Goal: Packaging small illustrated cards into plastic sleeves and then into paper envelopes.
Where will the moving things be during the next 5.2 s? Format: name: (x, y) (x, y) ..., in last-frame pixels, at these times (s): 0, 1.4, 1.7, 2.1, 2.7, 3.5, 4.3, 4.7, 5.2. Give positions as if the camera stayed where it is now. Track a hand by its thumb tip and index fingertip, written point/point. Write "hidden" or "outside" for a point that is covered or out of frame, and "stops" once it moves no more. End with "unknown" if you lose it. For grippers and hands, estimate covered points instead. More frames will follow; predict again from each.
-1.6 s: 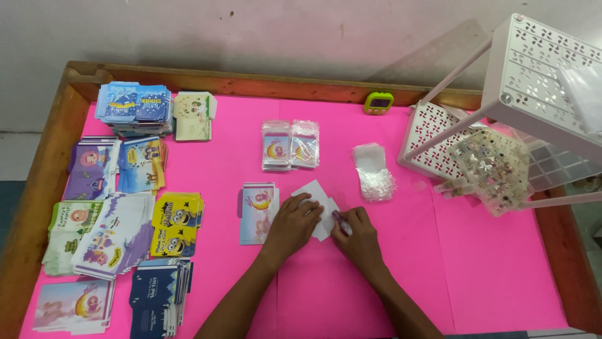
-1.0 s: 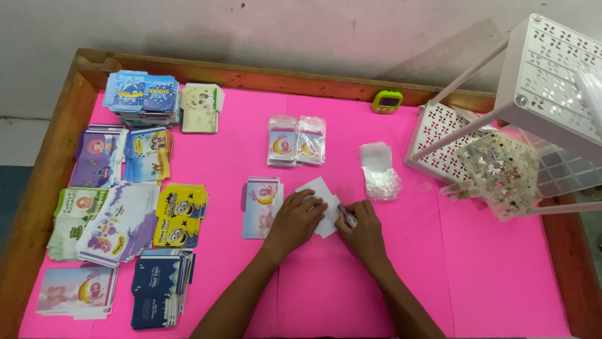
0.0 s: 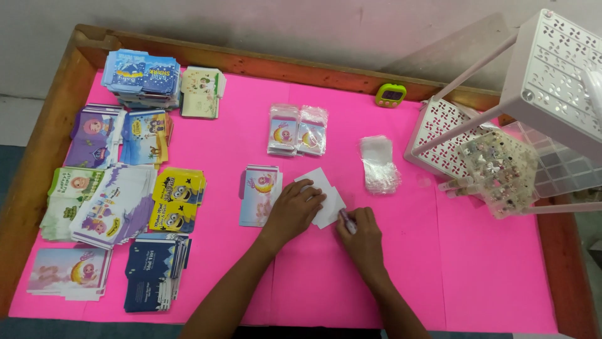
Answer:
purple glue stick: (348, 221) (350, 218) (346, 218) (343, 200) (351, 223) (340, 195) (339, 230) (343, 203) (342, 202)
right hand: (341, 218)/(349, 219) (343, 217)/(351, 215) (337, 216)/(345, 214) (335, 198)/(343, 197) (339, 220)/(349, 218) (331, 192)/(339, 192) (331, 227)/(338, 225) (335, 201)/(343, 198) (333, 199)/(341, 197)

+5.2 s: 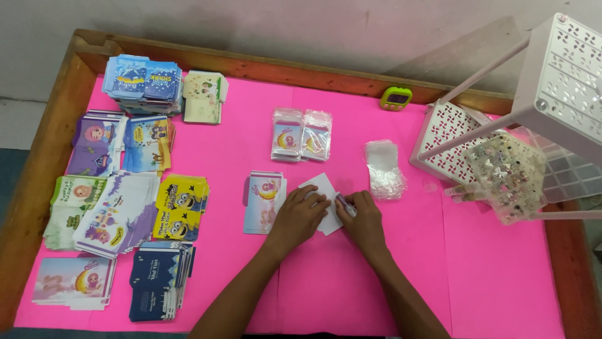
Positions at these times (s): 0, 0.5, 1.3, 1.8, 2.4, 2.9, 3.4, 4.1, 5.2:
purple glue stick: (347, 206) (338, 240) (351, 216) (354, 233) (339, 241) (343, 200) (404, 209) (409, 211) (409, 211)
left hand: (326, 210)/(328, 203) (324, 212)/(328, 201) (327, 212)/(328, 206) (323, 213)/(327, 203) (325, 212)/(326, 207) (326, 213)/(325, 207) (336, 247)/(330, 210) (330, 231)/(331, 211) (332, 231)/(330, 211)
right hand: (338, 204)/(346, 202) (331, 238)/(338, 233) (342, 212)/(351, 212) (346, 232)/(355, 226) (328, 239)/(337, 236) (336, 197)/(343, 194) (397, 213)/(408, 202) (379, 228)/(387, 219) (342, 222)/(348, 221)

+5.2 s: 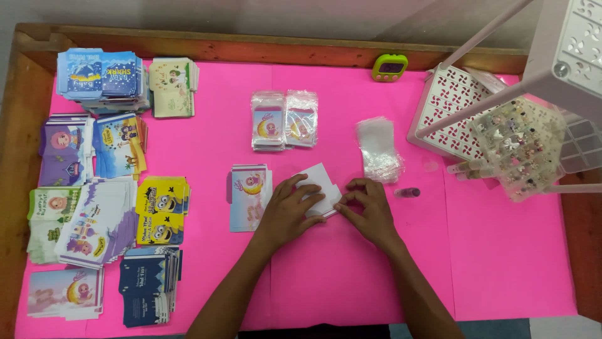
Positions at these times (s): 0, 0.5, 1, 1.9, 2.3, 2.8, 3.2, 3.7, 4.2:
left hand: (325, 218)/(322, 197) (323, 219)/(326, 216) (323, 220)/(325, 216) (316, 222)/(325, 216) (312, 223)/(326, 214) (312, 223)/(326, 213) (310, 224)/(325, 211) (308, 225)/(325, 212) (308, 219)/(324, 209)
right hand: (335, 208)/(342, 205) (336, 207)/(341, 205) (334, 210)/(341, 196) (334, 210)/(340, 196) (334, 209)/(340, 196) (325, 225)/(331, 237) (325, 226)/(330, 233) (344, 218)/(348, 226) (320, 226)/(327, 236)

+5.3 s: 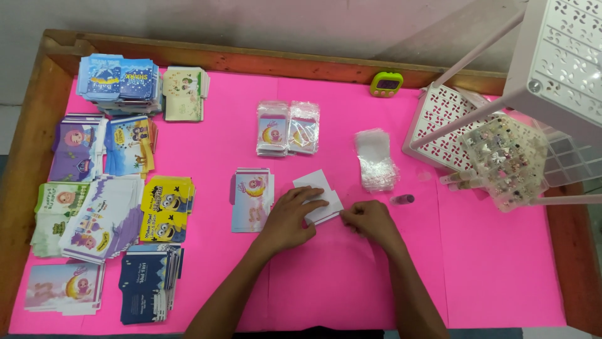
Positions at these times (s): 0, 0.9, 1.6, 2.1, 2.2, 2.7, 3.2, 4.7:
illustrated paper envelope with white inside: (317, 197) (315, 214) stops
left hand: (311, 226)/(325, 205) (326, 210)/(321, 190) (324, 209)/(326, 195) (324, 209)/(325, 201) stops
right hand: (342, 215)/(349, 225) (332, 215)/(333, 192) (334, 212)/(334, 198) (345, 212)/(336, 208) (345, 211)/(335, 207) (345, 209)/(332, 203) (327, 197)/(332, 204) (343, 200)/(350, 205)

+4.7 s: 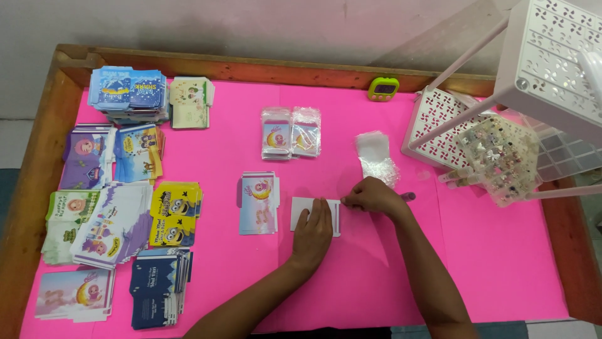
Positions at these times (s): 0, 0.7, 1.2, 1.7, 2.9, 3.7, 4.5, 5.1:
illustrated paper envelope with white inside: (315, 216) (316, 218) (356, 171) (339, 179) (343, 179) (342, 189) (343, 195) (342, 196)
right hand: (345, 202)/(353, 208) (338, 216)/(341, 209) (345, 197)/(343, 189) (328, 205)/(332, 208) (351, 191)/(346, 199) (369, 195)/(355, 185) (336, 202)/(341, 194) (333, 204)/(339, 195)

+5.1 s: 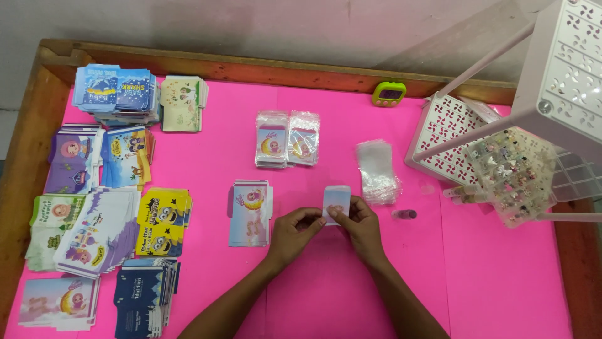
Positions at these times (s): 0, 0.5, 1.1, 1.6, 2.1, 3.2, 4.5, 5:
illustrated paper envelope with white inside: (336, 205) (324, 197) (326, 199) (324, 199) (325, 200) (330, 207) (332, 213) (332, 213)
left hand: (325, 220)/(324, 214) (312, 211)/(313, 209) (315, 212)/(314, 210) (312, 211)/(314, 207) (311, 211)/(312, 205) (316, 214)/(317, 208) (317, 219)/(321, 213) (317, 219)/(321, 213)
right hand: (327, 213)/(333, 203) (338, 212)/(339, 202) (335, 213)/(339, 205) (332, 215)/(338, 204) (332, 215)/(337, 204) (335, 211)/(338, 207) (341, 204)/(343, 208) (342, 204)/(344, 211)

